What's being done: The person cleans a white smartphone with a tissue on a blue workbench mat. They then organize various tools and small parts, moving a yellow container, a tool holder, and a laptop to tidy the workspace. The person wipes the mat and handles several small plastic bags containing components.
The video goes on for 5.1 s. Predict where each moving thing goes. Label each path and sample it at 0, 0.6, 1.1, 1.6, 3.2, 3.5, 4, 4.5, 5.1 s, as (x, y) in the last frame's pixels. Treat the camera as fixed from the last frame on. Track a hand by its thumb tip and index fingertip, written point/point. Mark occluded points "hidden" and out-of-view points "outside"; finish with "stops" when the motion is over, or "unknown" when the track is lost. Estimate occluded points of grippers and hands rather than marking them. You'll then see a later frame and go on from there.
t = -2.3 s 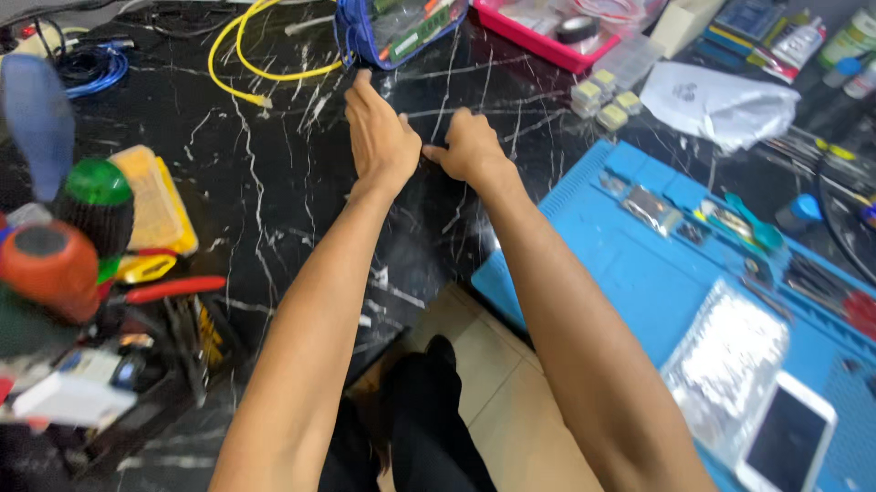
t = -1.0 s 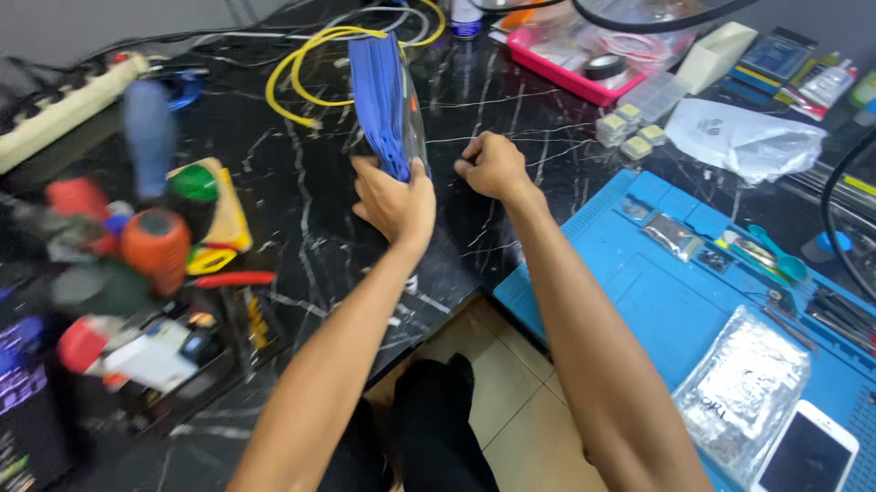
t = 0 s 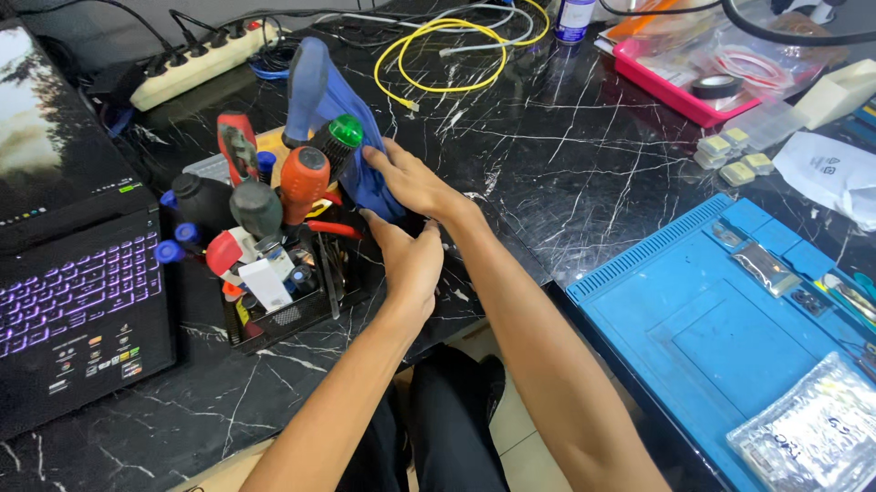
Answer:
blue zippered tool pouch: (349, 137) (392, 196) stops
white plastic bag: (835, 175) (835, 175) (835, 175) (835, 175) outside (849, 164) (851, 171) stops
left hand: (428, 222)/(359, 209) (479, 219)/(412, 204) (670, 213)/(656, 164) (707, 177)/(710, 121) (715, 172)/(714, 126) (699, 173)/(702, 127) (818, 227)/(830, 180) (869, 309)/outside (846, 299)/outside
right hand: (362, 145)/(362, 143) (469, 147)/(478, 133) (708, 176)/(760, 122) (720, 183)/(757, 136) outside outside outside outside outside

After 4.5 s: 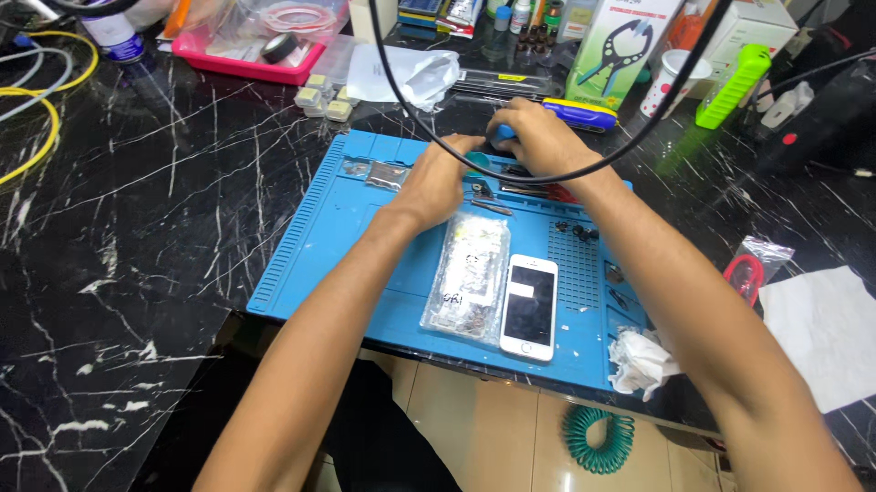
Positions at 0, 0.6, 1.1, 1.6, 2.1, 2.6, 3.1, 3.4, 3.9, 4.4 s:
small bottle with blue cap: (502, 137) (522, 150) (468, 174) (200, 239) (3, 394) outside stops
left hand: (461, 171)/(483, 142) (446, 173)/(479, 152) (430, 161)/(440, 131) (163, 307)/(142, 279) (66, 484)/outside (130, 422)/(37, 370) (338, 303)/(311, 248) (501, 342)/(499, 290) (585, 354)/(625, 323) (431, 346)/(423, 364)
right hand: (500, 148)/(492, 131) (519, 162)/(510, 142) (465, 190)/(456, 156) (191, 259)/(191, 228) (11, 414)/outside (108, 353)/(74, 315) (551, 256)/(548, 233) (652, 355)/(651, 319) (658, 350)/(656, 330) (473, 342)/(466, 326)

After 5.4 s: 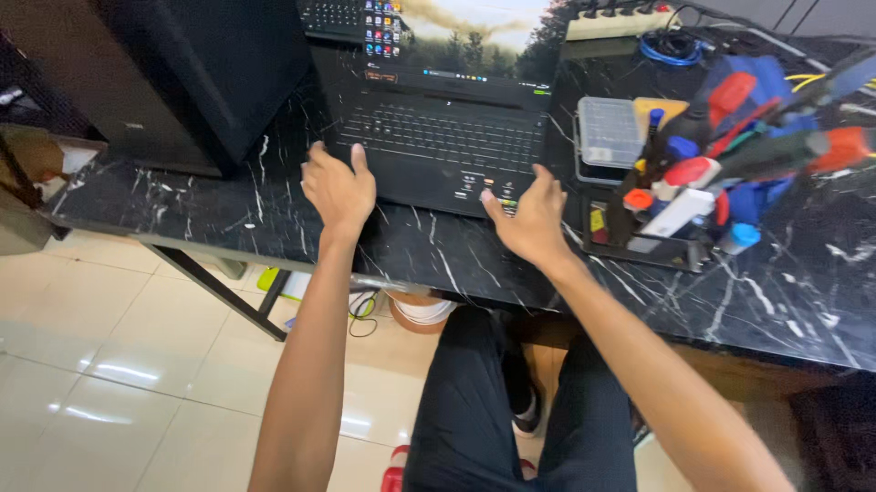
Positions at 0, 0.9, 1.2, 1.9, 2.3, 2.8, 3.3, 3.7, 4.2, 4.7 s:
black laptop: (445, 120) (414, 82) (414, 69) (442, 69) (442, 69) hidden hidden hidden hidden hidden
left hand: (356, 149)/(318, 144) (313, 87)/(310, 99) (309, 66)/(307, 80) (528, 152)/(509, 122) outside outside outside outside outside outside
right hand: (487, 199)/(537, 169) (458, 169)/(505, 108) (446, 154)/(496, 94) (508, 198)/(512, 157) outside outside outside outside outside outside

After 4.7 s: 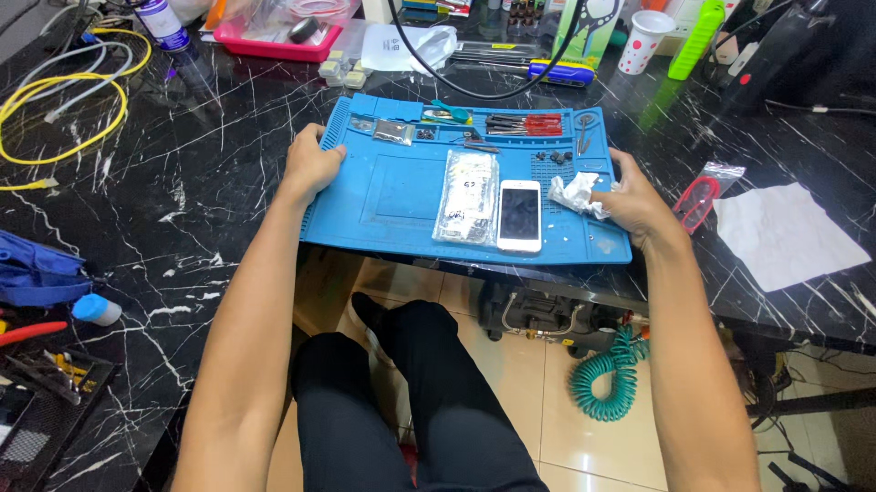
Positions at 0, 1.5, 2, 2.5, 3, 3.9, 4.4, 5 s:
blue silicone work mat: (465, 180) (445, 211) (433, 215) (431, 213) (430, 213) (432, 212) (428, 218) (411, 233)
crumpled white tissue: (579, 193) (566, 196) (555, 196) (548, 200) (546, 197) (547, 179) (546, 182) (532, 186)
left hand: (340, 144)/(331, 135) (293, 175)/(290, 155) (276, 184)/(273, 163) (279, 187)/(272, 174) (305, 197)/(287, 182) (300, 195)/(281, 158) (290, 201)/(272, 163) (256, 228)/(231, 189)
right hand: (563, 195)/(598, 150) (555, 200)/(582, 140) (541, 208)/(564, 145) (538, 211)/(559, 169) (532, 188)/(548, 164) (534, 177)/(547, 119) (531, 176)/(542, 115) (520, 180)/(525, 119)

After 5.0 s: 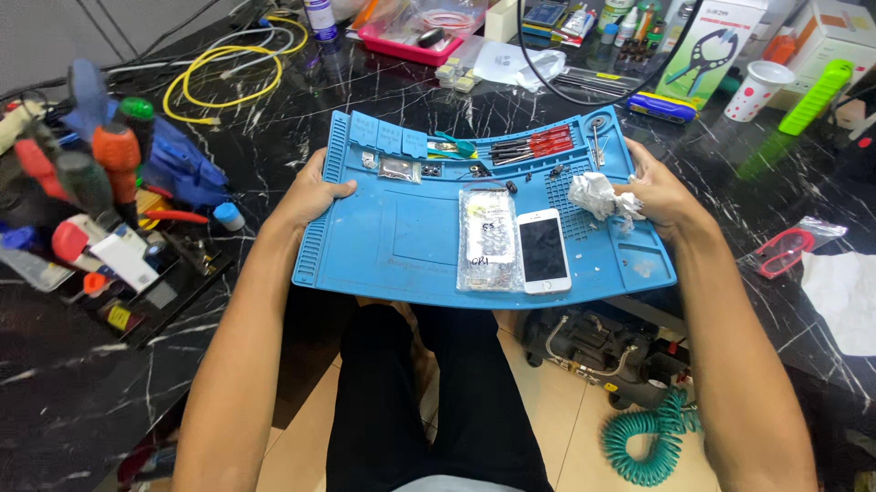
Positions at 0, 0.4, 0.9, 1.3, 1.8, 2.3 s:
blue silicone work mat: (482, 219) (470, 245) (434, 304) (384, 352) (264, 456) outside
crumpled white tissue: (605, 200) (595, 211) (562, 251) (511, 272) (398, 321) (252, 423)
left hand: (356, 184)/(345, 150) (329, 216)/(315, 181) (269, 303)/(254, 267) (192, 390)/(161, 342) outside outside
right hand: (594, 190)/(612, 138) (590, 201)/(600, 151) (547, 239)/(541, 182) (488, 265)/(472, 205) (375, 323)/(333, 254) (204, 445)/(162, 360)

